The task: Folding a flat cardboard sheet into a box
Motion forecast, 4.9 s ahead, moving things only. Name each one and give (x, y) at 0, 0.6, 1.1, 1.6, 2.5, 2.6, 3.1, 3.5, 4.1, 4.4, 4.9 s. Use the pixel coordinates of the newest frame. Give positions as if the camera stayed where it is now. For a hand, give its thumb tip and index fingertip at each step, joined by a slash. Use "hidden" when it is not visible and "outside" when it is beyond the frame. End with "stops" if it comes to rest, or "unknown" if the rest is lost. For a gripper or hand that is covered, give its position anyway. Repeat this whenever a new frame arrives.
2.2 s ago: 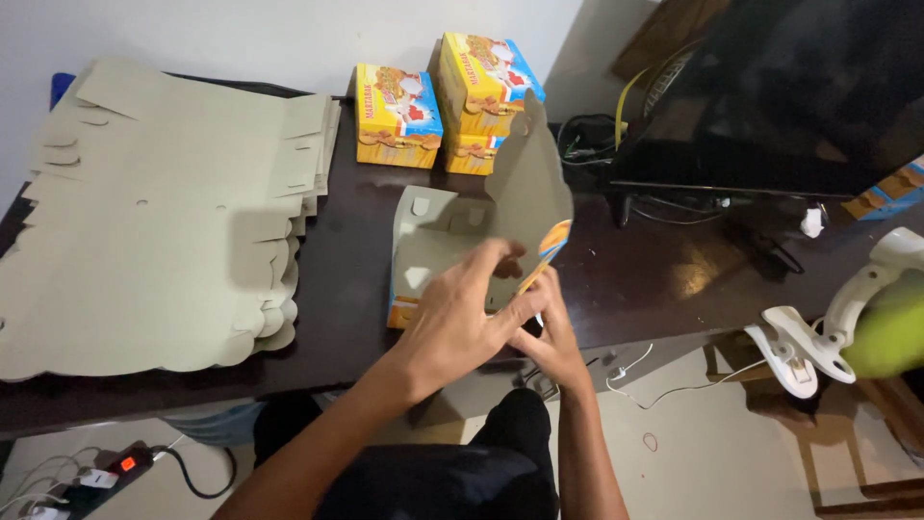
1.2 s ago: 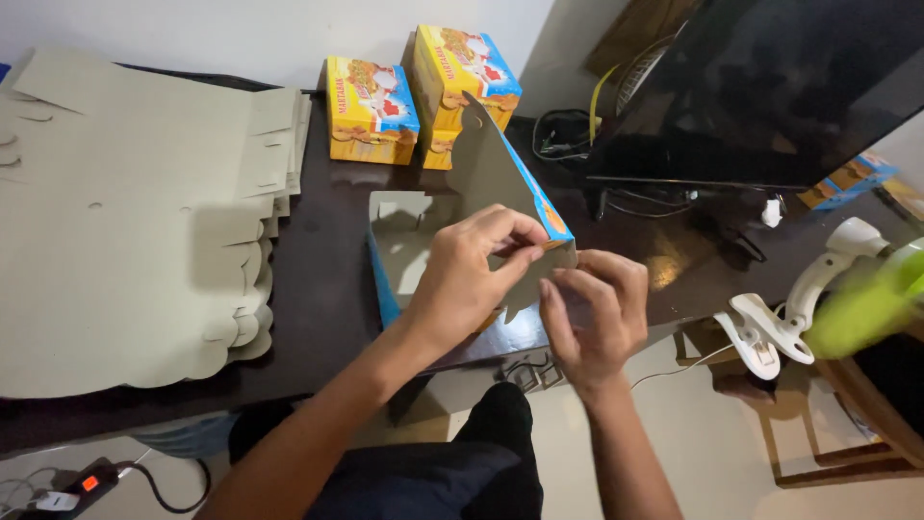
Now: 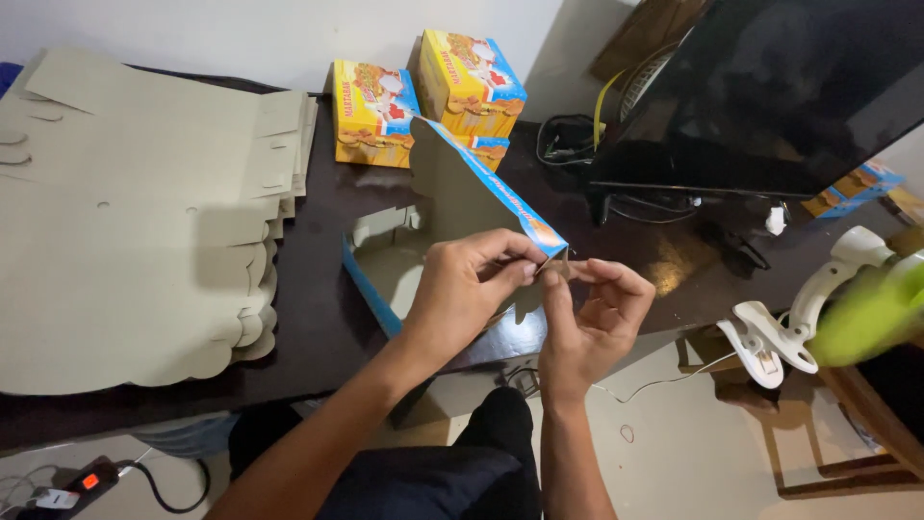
yellow and blue martabak cardboard box: (450, 246) (439, 252) (448, 248) (444, 261) (460, 284) (461, 279) (484, 270) (458, 259) (445, 263) stops
left hand: (533, 267)/(542, 260) (534, 259)/(532, 254) (515, 254)/(522, 251) (547, 290)/(545, 271) (322, 245)/(313, 219) (345, 231)/(354, 200) (441, 304)/(432, 245) (447, 311)/(420, 253) (451, 321)/(427, 265) (453, 319)/(426, 265) (484, 337)/(498, 291)
right hand: (552, 266)/(597, 265) (535, 271)/(584, 245) (500, 283)/(560, 234) (517, 280)/(556, 251) (543, 219)/(537, 195) (536, 206)/(527, 181) (579, 254)/(561, 245) (527, 268)/(523, 259) (530, 266)/(527, 255) (552, 274)/(546, 262) (531, 320)/(527, 303)

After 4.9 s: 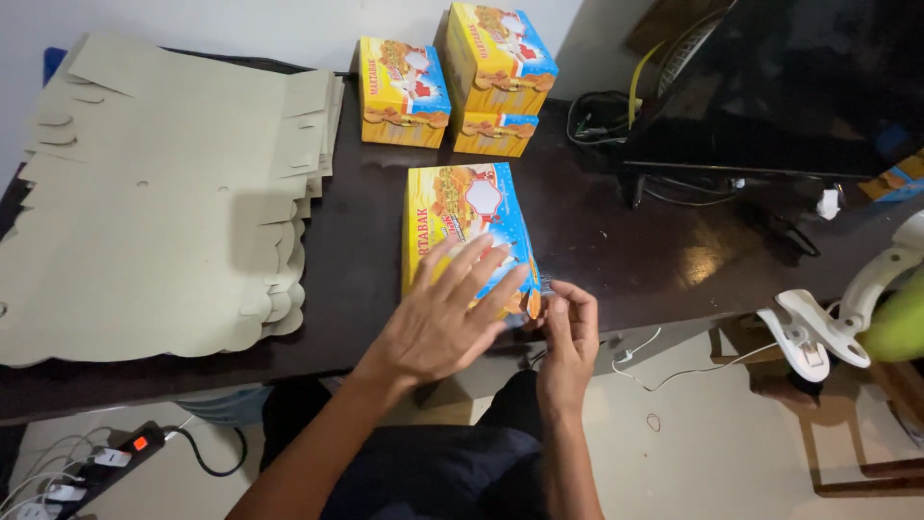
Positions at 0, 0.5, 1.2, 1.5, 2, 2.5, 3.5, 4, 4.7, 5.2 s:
yellow and blue martabak cardboard box: (468, 243) (471, 234) (475, 235) (447, 248) (441, 261) (436, 260) (432, 270) (421, 261) stops
left hand: (513, 318)/(528, 271) (519, 283)/(538, 237) (595, 224)/(584, 218) (592, 215)/(585, 214) (590, 191)/(577, 190) (571, 174)/(565, 170) (566, 193)/(553, 214) (520, 217)/(529, 243) (542, 222)/(533, 255) (544, 233)/(501, 250)
right hand: (561, 303)/(556, 285) (547, 291)/(570, 265) (551, 258)/(617, 211) (557, 254)/(619, 213) (565, 243)/(618, 225) (554, 237)/(593, 217) (546, 251)/(570, 224) (523, 263)/(547, 247) (547, 254)/(570, 258) (546, 251)/(572, 246)

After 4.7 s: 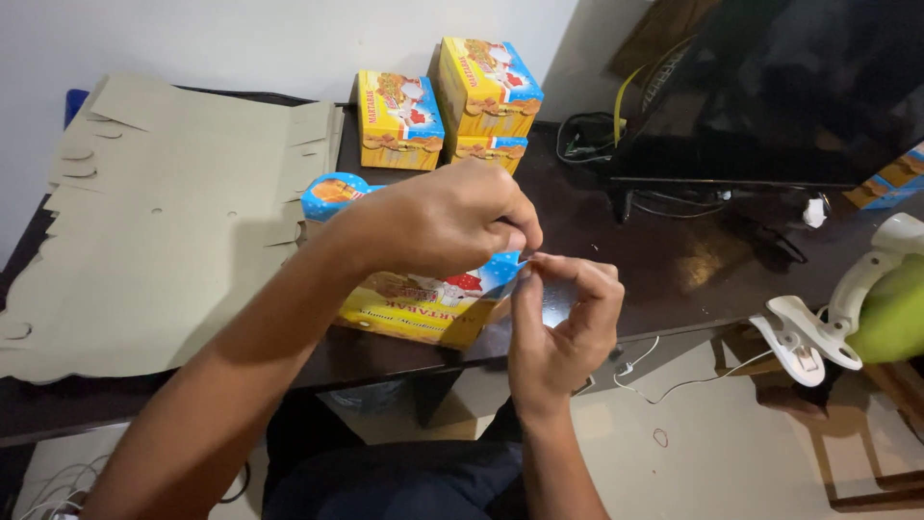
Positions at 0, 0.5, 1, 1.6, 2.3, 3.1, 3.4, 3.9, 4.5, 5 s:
yellow and blue martabak cardboard box: (416, 272) (416, 276) (407, 274) (401, 269) (396, 268) (410, 259) (418, 255) (411, 252) (447, 235) (439, 221)
left hand: (525, 234)/(519, 264) (529, 244)/(489, 261) (513, 215)/(505, 249) (499, 234)/(481, 254) (497, 242)/(491, 255) (525, 233)/(520, 219) (499, 302)/(422, 206) (471, 344)/(378, 274) (425, 323)/(363, 239) (411, 271)/(378, 186)
right hand: (532, 263)/(552, 265) (531, 260)/(553, 255) (511, 263)/(536, 243) (500, 254)/(523, 231) (495, 257)/(557, 221) (506, 247)/(536, 232) (522, 251)/(538, 232) (517, 245)/(489, 249) (527, 248)/(522, 236) (525, 191)/(510, 180)

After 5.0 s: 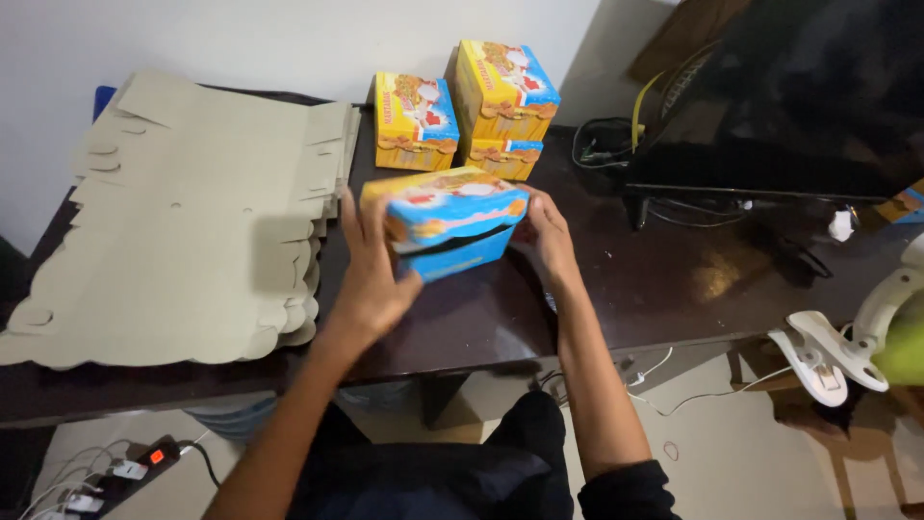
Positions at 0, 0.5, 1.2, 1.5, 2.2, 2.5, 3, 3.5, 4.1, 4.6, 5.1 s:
left hand: (417, 272)/(386, 187) (420, 244)/(380, 170) (412, 238)/(373, 182) (410, 243)/(367, 192) (387, 225)/(385, 183) (403, 250)/(399, 185) (412, 253)/(397, 195) (407, 257)/(393, 196) (409, 246)/(383, 190) (401, 240)/(378, 188) (403, 247)/(384, 190)
right hand: (536, 195)/(521, 183) (500, 237)/(517, 175) (490, 249)/(502, 185) (477, 263)/(487, 195) (486, 244)/(500, 189) (491, 238)/(505, 187) (499, 235)/(507, 187) (491, 247)/(505, 193) (492, 236)/(504, 187) (490, 240)/(498, 187) (495, 233)/(504, 186)

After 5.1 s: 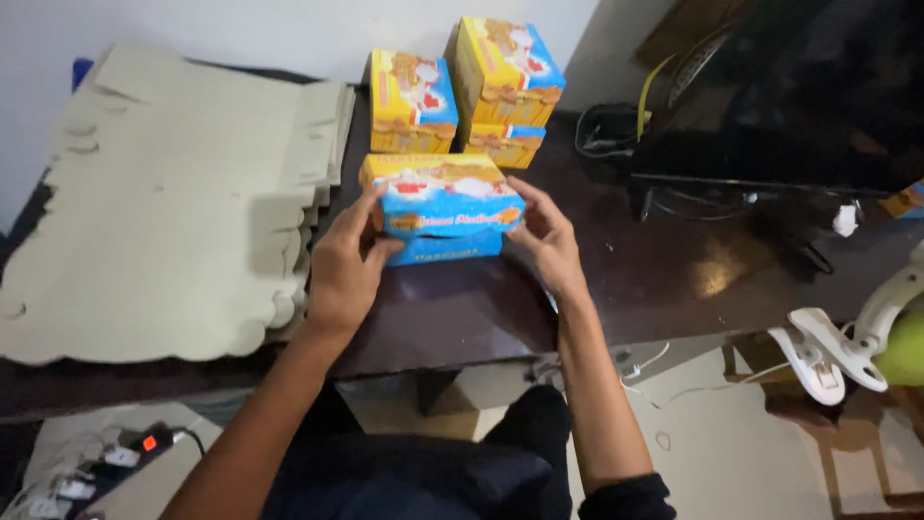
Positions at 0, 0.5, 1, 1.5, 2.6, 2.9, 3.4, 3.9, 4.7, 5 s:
left hand: (400, 239)/(381, 179) (385, 235)/(372, 185) (397, 245)/(377, 182) (405, 244)/(370, 186) (409, 249)/(372, 197) (418, 242)/(374, 198) (421, 240)/(375, 195) (419, 238)/(388, 191) stops
right hand: (496, 227)/(507, 177) (490, 236)/(504, 182) (487, 241)/(506, 189) (478, 245)/(498, 187) (476, 239)/(497, 184) (478, 239)/(499, 183) (491, 223)/(510, 180) (490, 234)/(508, 188) (516, 228)/(540, 187) (514, 226)/(526, 206)

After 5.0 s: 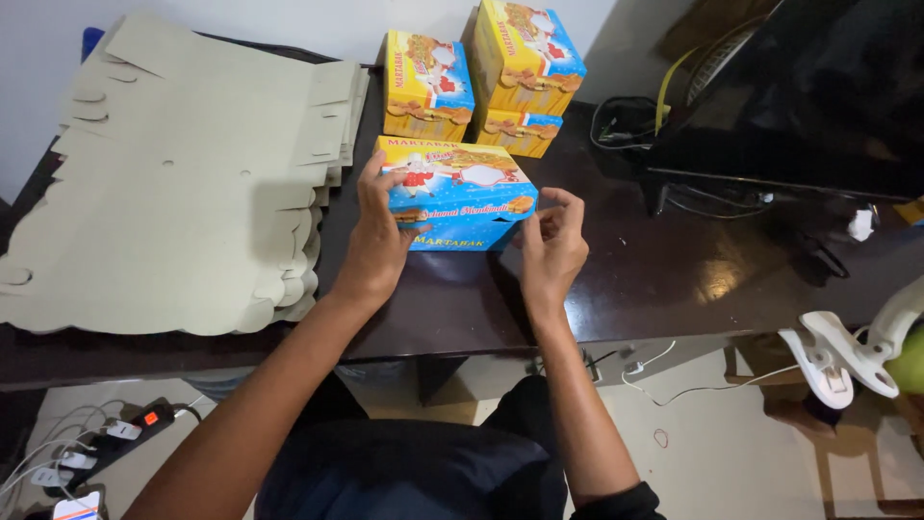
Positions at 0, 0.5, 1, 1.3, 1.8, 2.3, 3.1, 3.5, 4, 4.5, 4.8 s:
yellow and blue martabak cardboard box: (455, 195) (454, 195) (454, 193) (454, 190) (450, 194) (444, 190) (474, 205) (481, 199) (474, 200) (460, 198) (458, 200)
left hand: (436, 229)/(410, 179) (434, 226)/(408, 181) (429, 231)/(411, 186) (431, 230)/(411, 186) (429, 227)/(410, 183) (421, 249)/(410, 186) (457, 249)/(426, 184) (463, 253)/(446, 203) (458, 268)/(441, 201) (456, 267)/(419, 180) (454, 265)/(421, 185)
right hand: (532, 215)/(545, 194) (531, 213)/(536, 208) (526, 211)/(534, 207) (527, 212)/(535, 205) (506, 227)/(531, 202) (504, 238)/(513, 184) (498, 254)/(568, 193) (524, 256)/(570, 194) (551, 238)/(545, 202) (537, 247)/(534, 203) (531, 250)/(532, 200)

